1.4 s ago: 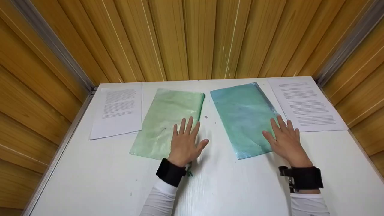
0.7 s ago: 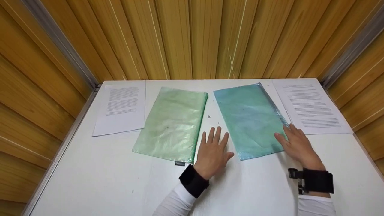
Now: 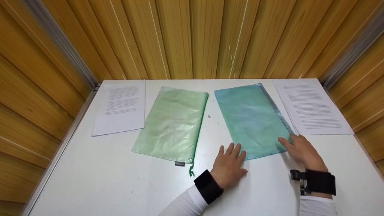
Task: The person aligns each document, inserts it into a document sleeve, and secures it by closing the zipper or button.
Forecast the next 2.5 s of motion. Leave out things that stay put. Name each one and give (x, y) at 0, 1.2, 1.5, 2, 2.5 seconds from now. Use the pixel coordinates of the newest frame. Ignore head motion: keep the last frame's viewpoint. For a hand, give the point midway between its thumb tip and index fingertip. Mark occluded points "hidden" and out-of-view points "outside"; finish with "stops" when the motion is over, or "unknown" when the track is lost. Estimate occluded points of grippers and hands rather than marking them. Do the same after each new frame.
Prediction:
blue zippered document sleeve: (252, 121) (248, 123) (247, 122) (244, 119) (239, 116)
left hand: (248, 163) (235, 159) (232, 156) (240, 148) (235, 135)
right hand: (289, 138) (289, 139) (283, 131) (276, 130) (273, 128)

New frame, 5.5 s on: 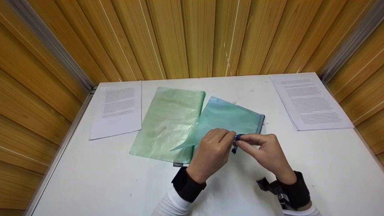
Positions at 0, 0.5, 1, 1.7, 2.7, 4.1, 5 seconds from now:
left hand: (237, 138) (240, 140) (239, 140) (239, 140) (238, 141) (232, 138) (228, 135)

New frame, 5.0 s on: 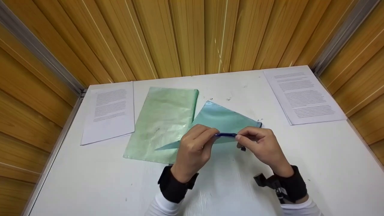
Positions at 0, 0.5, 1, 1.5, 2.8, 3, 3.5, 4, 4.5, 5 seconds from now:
blue zippered document sleeve: (217, 125) (217, 126) (216, 125) (214, 125) (212, 125) stops
left hand: (222, 136) (219, 134) (219, 133) (214, 130) (208, 128) (205, 127) (204, 126) (203, 126) (198, 124) (193, 123)
right hand: (240, 141) (241, 138) (242, 139) (242, 138) (243, 136) (243, 136) (244, 136) (245, 134) (247, 133) (250, 133)

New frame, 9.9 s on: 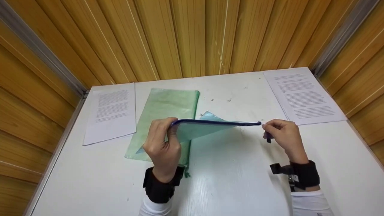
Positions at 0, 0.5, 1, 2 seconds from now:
left hand: (180, 122) (186, 123) (198, 128) (196, 121)
right hand: (267, 129) (267, 133) (257, 131) (250, 138)

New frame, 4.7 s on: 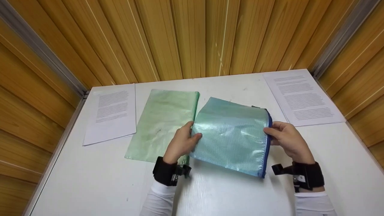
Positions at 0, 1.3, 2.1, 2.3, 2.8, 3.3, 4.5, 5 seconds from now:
blue zippered document sleeve: (232, 136) (234, 124) (235, 121) stops
left hand: (201, 129) (209, 146) (208, 145) (207, 146) (208, 149) (210, 149) (252, 131) (253, 132)
right hand: (266, 130) (267, 128) (267, 135) (267, 135) (267, 135) (281, 128) (294, 129) (293, 130)

